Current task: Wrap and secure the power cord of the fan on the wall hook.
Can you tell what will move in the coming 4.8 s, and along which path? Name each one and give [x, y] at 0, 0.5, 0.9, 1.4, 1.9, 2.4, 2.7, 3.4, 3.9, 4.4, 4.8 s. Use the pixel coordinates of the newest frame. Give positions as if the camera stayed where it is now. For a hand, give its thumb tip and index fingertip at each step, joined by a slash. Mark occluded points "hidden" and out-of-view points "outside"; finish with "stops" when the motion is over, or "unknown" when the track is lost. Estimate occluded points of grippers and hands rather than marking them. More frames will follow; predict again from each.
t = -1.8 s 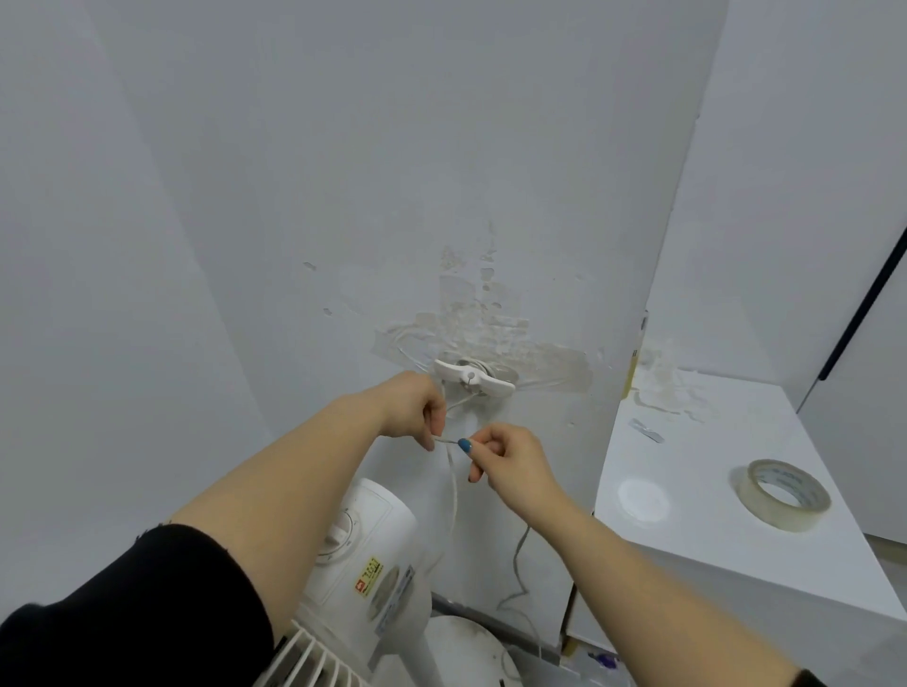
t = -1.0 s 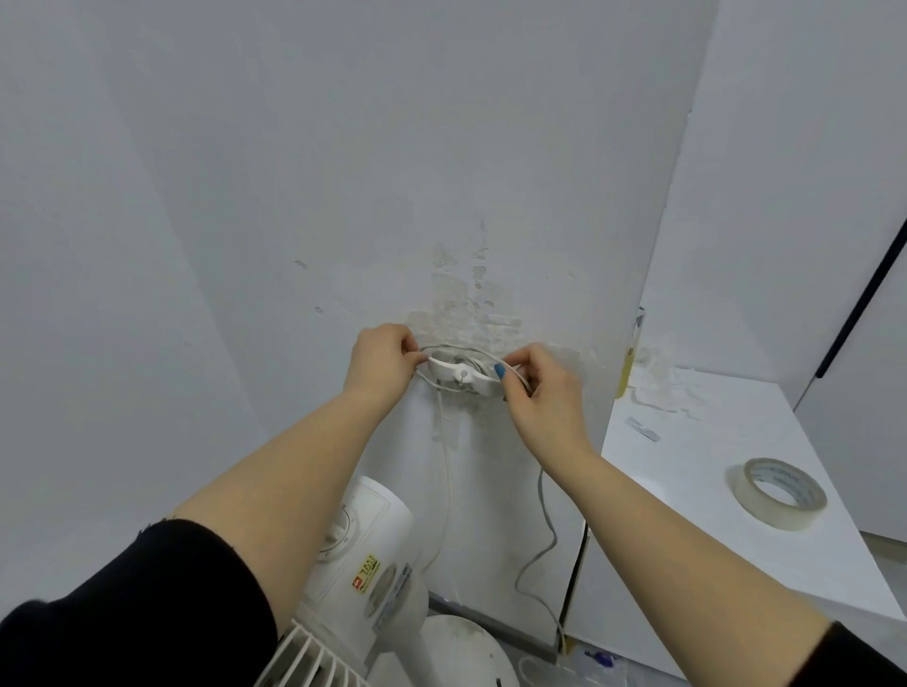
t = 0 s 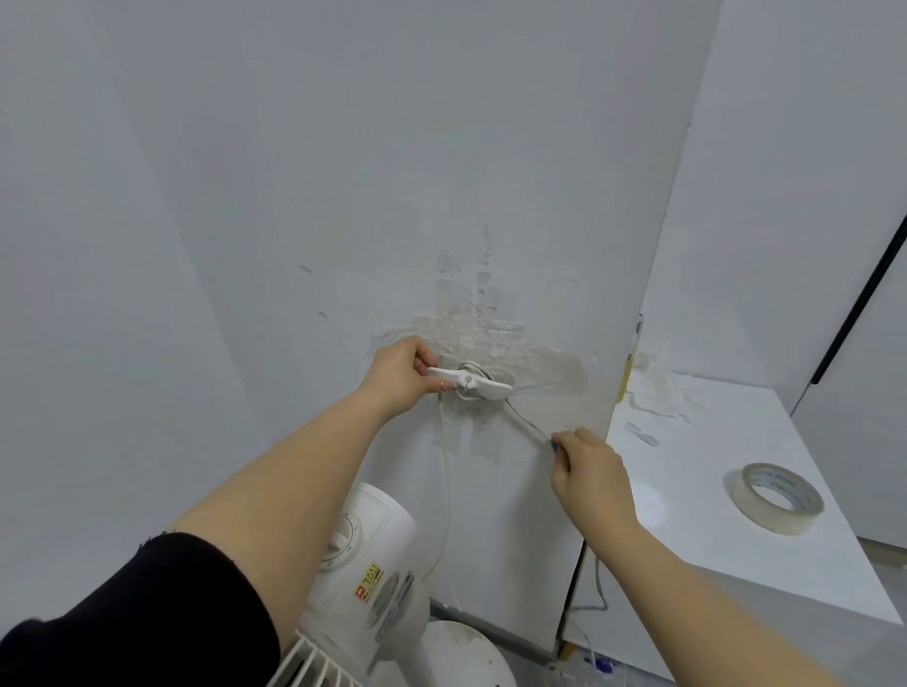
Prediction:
white fan power cord: [522, 418] [475, 427] [453, 437] [450, 403] [465, 376] [466, 358] [473, 355] [475, 369] [473, 368] [456, 418] [460, 411]
left hand: [449, 387]/[432, 370] [449, 384]/[428, 374] [425, 423]/[449, 431] [435, 401]/[435, 396] [418, 372]/[427, 378] [426, 351]/[418, 356] [425, 353]/[435, 357] [427, 376]/[443, 376] [441, 385]/[423, 373] [432, 441]/[449, 435] [430, 410]/[428, 408]
right hand: [566, 455]/[558, 458] [518, 482]/[501, 481] [471, 449]/[453, 443] [461, 414]/[464, 419] [506, 400]/[502, 408] [508, 385]/[504, 392] [521, 382]/[518, 391] [560, 490]/[541, 463] [494, 483]/[472, 433] [476, 446]/[449, 440] [487, 446]/[493, 459]

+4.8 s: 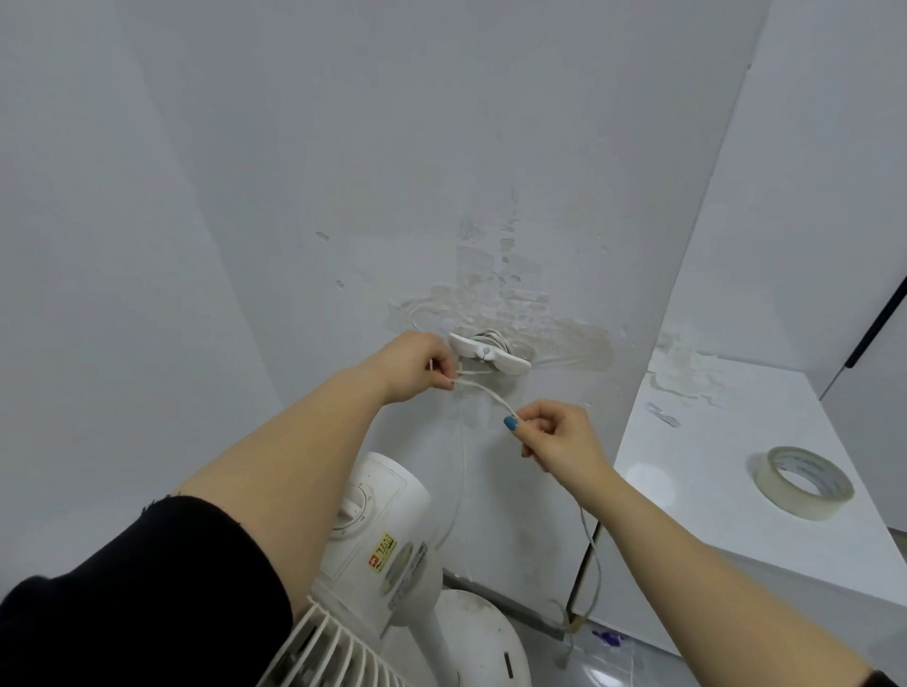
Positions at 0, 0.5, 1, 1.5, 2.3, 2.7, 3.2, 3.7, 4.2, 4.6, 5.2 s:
white fan power cord: [479, 384] [488, 340] [494, 336] [494, 341] [490, 341] [491, 341] [492, 343] [482, 338] [484, 339] [484, 336] [492, 340]
left hand: [449, 382]/[447, 380] [434, 341]/[440, 351] [454, 321]/[451, 335] [467, 331]/[455, 345] [456, 399]/[480, 392] [470, 407]/[464, 389] [449, 356]/[444, 360] [430, 332]/[428, 325] [457, 337]/[455, 327] [440, 335]/[431, 337] [451, 367]/[444, 350]
right hand: [507, 420]/[512, 432] [528, 353]/[531, 373] [568, 360]/[559, 368] [578, 428]/[570, 435] [500, 424]/[484, 426] [480, 396]/[476, 402] [522, 374]/[526, 370] [512, 359]/[500, 359] [508, 329]/[500, 326] [506, 330]/[499, 335] [567, 360]/[560, 365]

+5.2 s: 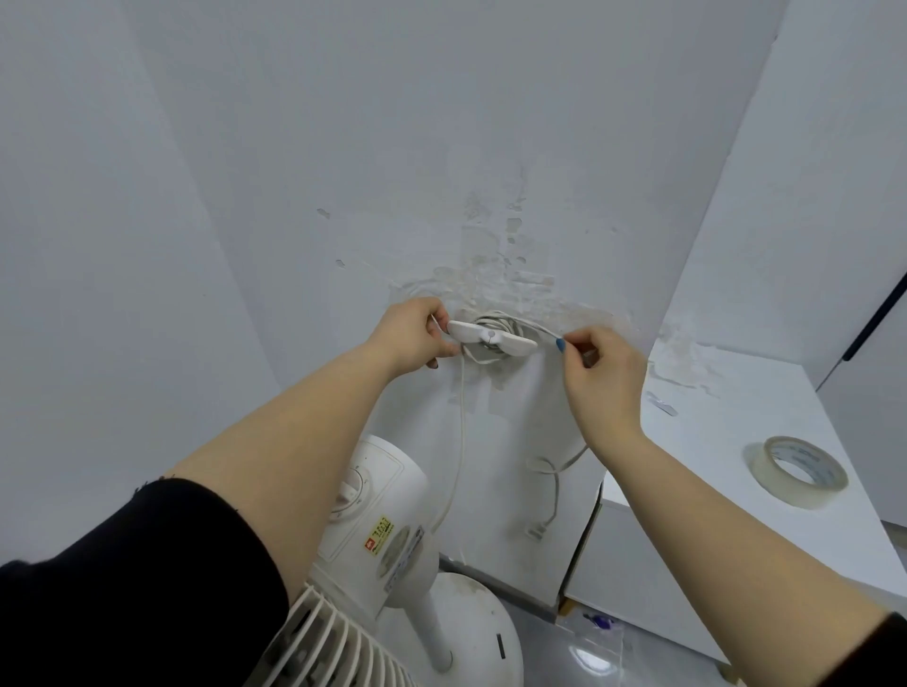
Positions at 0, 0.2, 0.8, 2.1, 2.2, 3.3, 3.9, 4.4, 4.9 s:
left hand: [452, 349]/[446, 332] [459, 354]/[449, 333] [457, 329]/[450, 331] [467, 375]/[487, 383] [471, 378]/[491, 380] [470, 351]/[461, 357] [440, 334]/[450, 346] [434, 321]/[442, 320] [434, 314]/[445, 315]
right hand: [570, 344]/[563, 349] [583, 369]/[574, 374] [584, 396]/[574, 400] [520, 408]/[494, 401] [514, 408]/[490, 401] [534, 344]/[525, 353] [542, 375]/[538, 391] [529, 322]/[527, 336] [540, 309]/[543, 324]

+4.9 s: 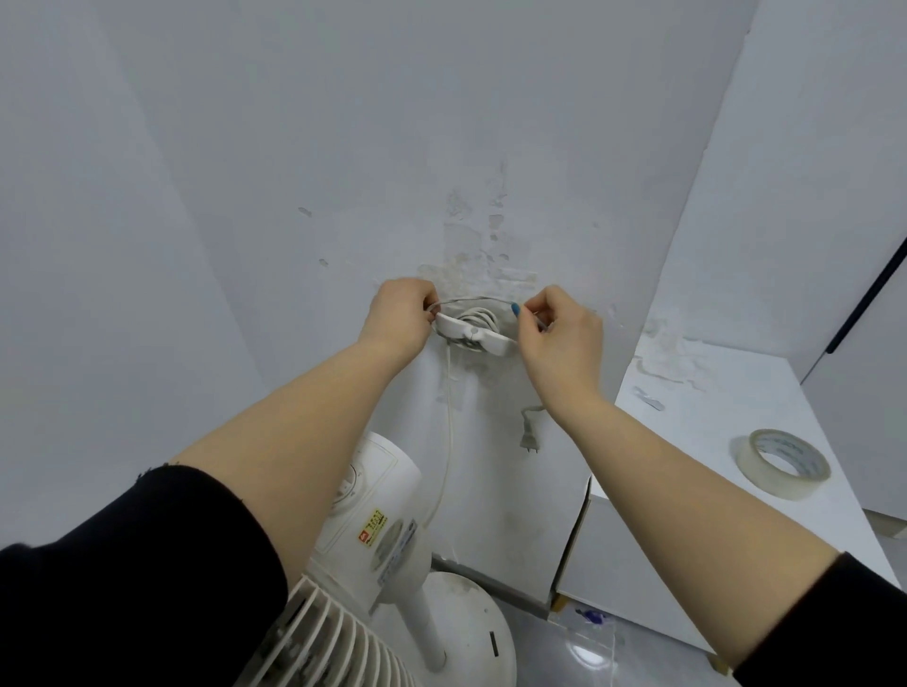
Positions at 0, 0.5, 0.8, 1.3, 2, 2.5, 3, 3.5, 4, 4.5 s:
left hand: [419, 312]/[430, 314] [416, 316]/[435, 312] [429, 330]/[444, 317] [456, 336]/[434, 327] [461, 334]/[437, 328] [453, 342]/[451, 334] [463, 364]/[481, 364] [489, 402]/[474, 378] [468, 391]/[458, 366] [478, 373]/[441, 370]
right hand: [524, 306]/[527, 321] [540, 318]/[540, 333] [538, 316]/[538, 332] [574, 328]/[573, 340] [527, 398]/[528, 413] [498, 406]/[489, 413] [495, 413]/[487, 420] [503, 412]/[510, 428] [553, 412]/[552, 427] [525, 341]/[524, 362]

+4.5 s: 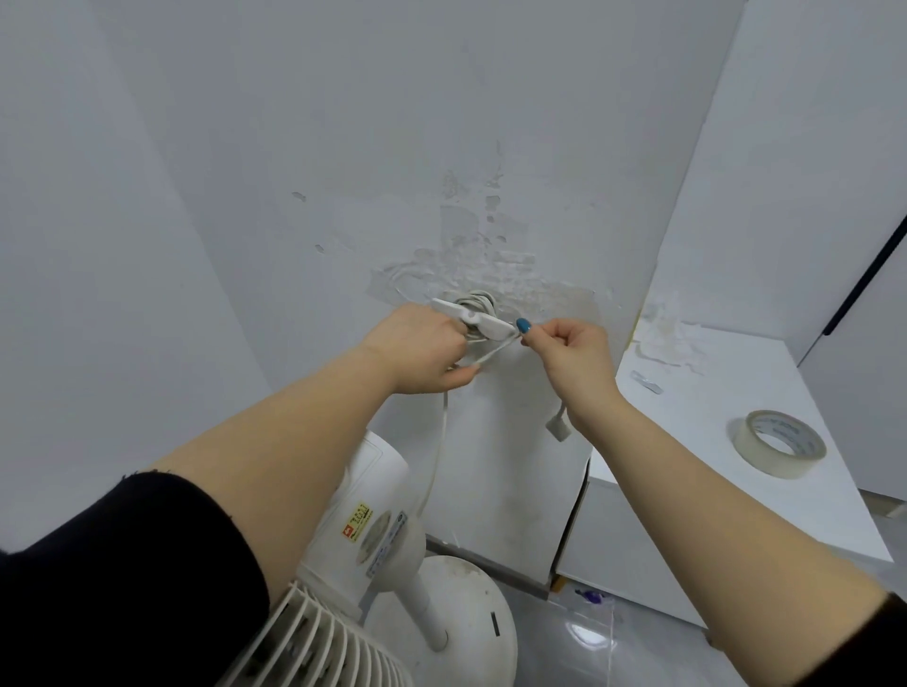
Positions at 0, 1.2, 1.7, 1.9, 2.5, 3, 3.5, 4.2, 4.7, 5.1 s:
white fan power cord: [478, 305] [476, 302] [478, 304] [478, 305] [479, 307] [478, 304] [476, 303] [477, 305] [446, 321] [443, 299]
left hand: [476, 357]/[439, 355] [434, 291]/[422, 293] [455, 294]/[455, 302] [457, 296]/[457, 308] [471, 312]/[447, 310] [447, 354]/[472, 330] [458, 373]/[475, 365] [473, 350]/[455, 363] [444, 329]/[435, 329] [427, 316]/[436, 315]
right hand: [522, 324]/[522, 345] [524, 307]/[525, 320] [569, 343]/[565, 352] [569, 354]/[567, 363] [496, 388]/[493, 395] [504, 403]/[487, 391] [496, 414]/[489, 402] [527, 366]/[529, 367] [456, 307]/[455, 309] [455, 286]/[461, 280]

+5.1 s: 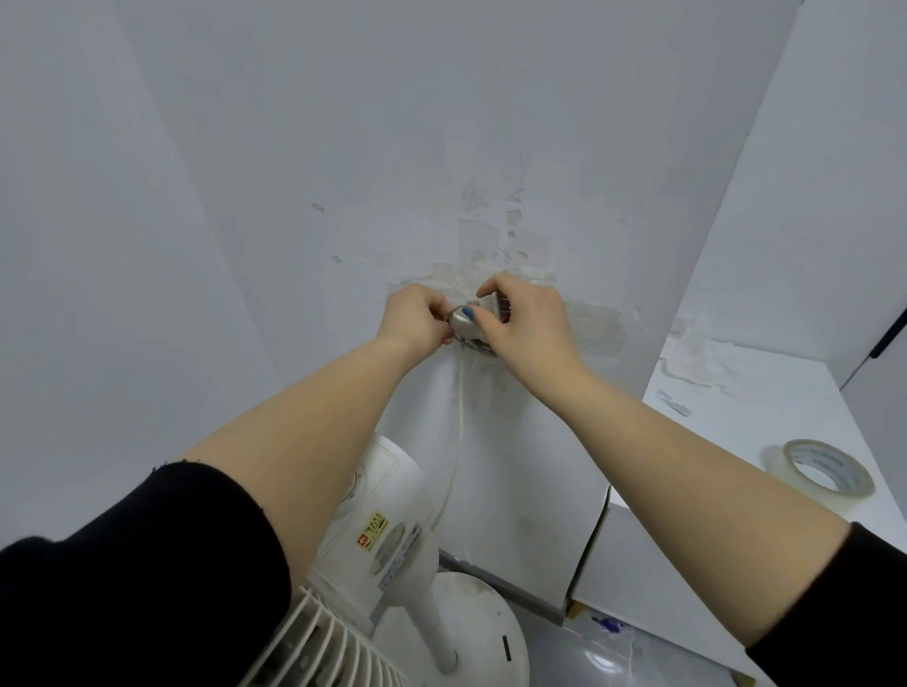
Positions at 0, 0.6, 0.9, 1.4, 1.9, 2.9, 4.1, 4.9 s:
white fan power cord: [461, 314] [474, 306] [476, 308] [491, 320] stops
left hand: [444, 331]/[453, 330] [448, 324]/[456, 318] [444, 322]/[450, 325] [442, 322]/[462, 314] [474, 305]/[458, 308] [489, 329]/[472, 318] [491, 334]/[473, 325] [484, 330]/[476, 325]
right hand: [473, 302]/[480, 296] [488, 291]/[494, 285] [494, 290]/[498, 284] [515, 332]/[527, 338] [507, 357]/[513, 369] [476, 369]/[472, 366] [500, 354]/[498, 356] [484, 371]/[481, 366]

